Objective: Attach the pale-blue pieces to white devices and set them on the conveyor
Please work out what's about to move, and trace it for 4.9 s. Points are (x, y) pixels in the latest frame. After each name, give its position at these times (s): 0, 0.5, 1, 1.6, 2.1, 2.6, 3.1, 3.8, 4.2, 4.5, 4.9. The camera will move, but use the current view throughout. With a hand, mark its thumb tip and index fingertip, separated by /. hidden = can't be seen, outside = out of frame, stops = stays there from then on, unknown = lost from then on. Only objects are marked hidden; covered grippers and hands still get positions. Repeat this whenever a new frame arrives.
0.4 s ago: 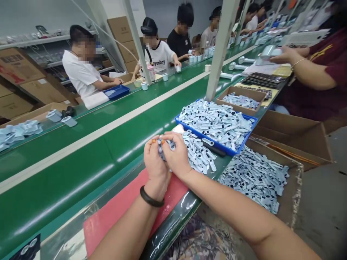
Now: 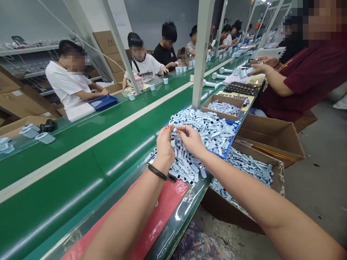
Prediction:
pale-blue piece with black window: hidden (156, 195) (161, 188) hidden hidden hidden hidden hidden hidden hidden hidden
bunch of pale-blue pieces: hidden hidden hidden hidden hidden hidden (268, 191) (127, 186) (130, 190) (136, 193) (142, 204)
pale-blue piece with black window: hidden hidden hidden hidden hidden hidden hidden hidden (107, 181) (115, 181) (124, 184)
left hand: (170, 126)/(173, 126) (158, 200)/(159, 188) (159, 191)/(162, 190) (199, 222)/(203, 220) (197, 221)/(198, 220) (191, 218)/(199, 218) (190, 213)/(199, 216) (115, 178)/(120, 176) (112, 182)/(116, 178) (117, 182)/(123, 177) (126, 183)/(130, 181)
right hand: (179, 131)/(177, 128) (213, 152)/(209, 150) (210, 171)/(205, 169) (223, 162)/(221, 158) (230, 197)/(235, 190) (233, 193)/(234, 192) (260, 179)/(264, 180) (123, 185)/(121, 183) (127, 186)/(126, 183) (133, 182)/(134, 179) (151, 193)/(143, 187)

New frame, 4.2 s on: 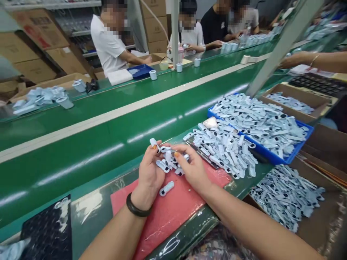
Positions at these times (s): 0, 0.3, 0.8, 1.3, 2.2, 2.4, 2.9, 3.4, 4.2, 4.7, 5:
bunch of pale-blue pieces: (169, 159) (174, 164) (180, 176) (180, 176) (180, 176) (180, 176) (180, 176) (180, 176) (187, 184) (171, 179) (176, 169)
pale-blue piece with black window: (154, 144) (161, 146) (170, 151) (163, 149) (169, 152) (169, 152) (169, 151) (169, 151) hidden hidden hidden
pale-blue piece with black window: hidden hidden hidden (191, 192) (211, 214) (211, 214) (211, 214) (212, 217) hidden hidden hidden
pale-blue piece with black window: hidden hidden hidden hidden (196, 170) (197, 171) (213, 184) (210, 191) hidden hidden hidden
left hand: (160, 146)/(160, 143) (165, 148)/(167, 145) (174, 151)/(174, 150) (166, 149)/(169, 147) (172, 152)/(175, 150) (172, 152)/(175, 150) (172, 151)/(175, 149) (173, 151)/(174, 149) (183, 180)/(188, 177) (172, 170)/(168, 165) (181, 155)/(173, 154)
right hand: (174, 154)/(172, 151) (180, 153)/(177, 150) (196, 169)/(187, 160) (195, 192)/(191, 186) (206, 174)/(201, 170) (209, 174)/(205, 172) (226, 190)/(220, 184) (218, 220)/(215, 211) (191, 195)/(193, 167) (177, 191)/(174, 161) (177, 183)/(176, 153)

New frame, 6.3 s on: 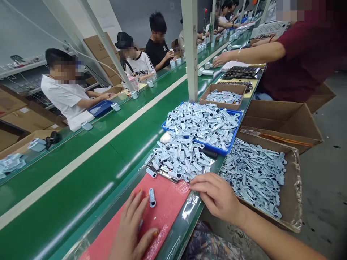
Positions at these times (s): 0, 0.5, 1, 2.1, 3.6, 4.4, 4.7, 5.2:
bunch of pale-blue pieces: hidden hidden hidden hidden (141, 208) (146, 213) (147, 213) (144, 215)
left hand: (151, 222)/(149, 198) (153, 206)/(155, 202) unknown
right hand: (202, 188)/(191, 188) (240, 182)/(232, 181) (273, 187)/(267, 182) (245, 195)/(244, 188) (138, 212)/(132, 208) (166, 208)/(155, 204) (166, 209)/(158, 201) (161, 209)/(160, 210)

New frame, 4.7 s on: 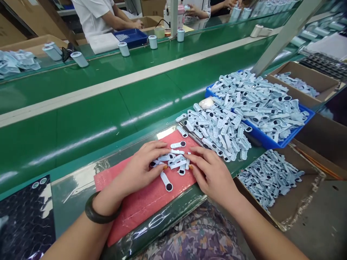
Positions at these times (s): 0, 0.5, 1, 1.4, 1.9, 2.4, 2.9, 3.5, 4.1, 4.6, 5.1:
bunch of pale-blue pieces: (173, 161) (170, 162) (172, 163) (172, 164) (167, 166) (168, 166) (168, 166) (168, 166) (168, 166) (165, 161) (170, 165)
left hand: (166, 164)/(174, 152) (165, 163)/(170, 156) (165, 161)/(170, 157) (154, 163)/(164, 166) (156, 157)/(161, 156) (152, 149)/(155, 145) (152, 150)/(155, 146) (148, 153)/(154, 154) (149, 152)/(155, 152) (154, 166)/(157, 156) (158, 166)/(161, 161)
right hand: (192, 166)/(185, 156) (189, 164)/(188, 164) (191, 162)/(191, 166) (198, 161)/(199, 163) (180, 167)/(175, 158) (184, 151)/(179, 148) (186, 139)/(180, 127) (198, 149)/(197, 143) (182, 165)/(178, 154) (164, 170)/(162, 165) (165, 166)/(161, 160)

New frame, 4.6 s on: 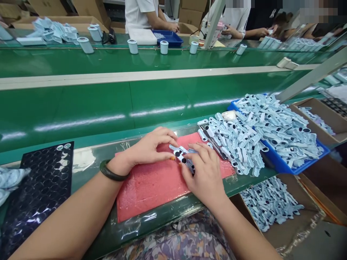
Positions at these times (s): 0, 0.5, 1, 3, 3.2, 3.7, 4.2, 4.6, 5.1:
bunch of pale-blue pieces: (183, 156) (191, 160) (189, 161) (196, 156) (196, 156) (196, 156) (191, 155) (198, 153) (198, 153)
left hand: (176, 157)/(180, 149) (186, 156)/(187, 153) (186, 159)/(185, 157) (178, 149)/(179, 150) (182, 145)/(178, 144) (182, 150)/(179, 146) (182, 151)/(180, 146) (178, 142)/(176, 138) (182, 149)/(182, 148)
right hand: (183, 163)/(183, 158) (190, 159)/(189, 152) (188, 156)/(186, 156) (312, 76)/(331, 61) (230, 152)/(230, 139) (195, 170)/(195, 165) (190, 170)/(195, 157) (213, 155)/(215, 151) (228, 157)/(231, 150)

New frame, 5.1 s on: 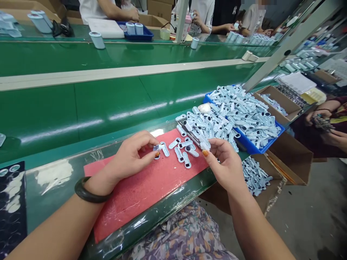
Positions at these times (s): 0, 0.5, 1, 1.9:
bunch of pale-blue pieces: (180, 150) (176, 154) (176, 148) (181, 133)
left hand: (159, 150)/(160, 149) (168, 167)/(174, 142) (182, 158)/(187, 130) (182, 119)/(181, 121)
right hand: (204, 150)/(207, 143) (171, 169)/(183, 139) (169, 167)/(185, 132) (185, 131)/(184, 123)

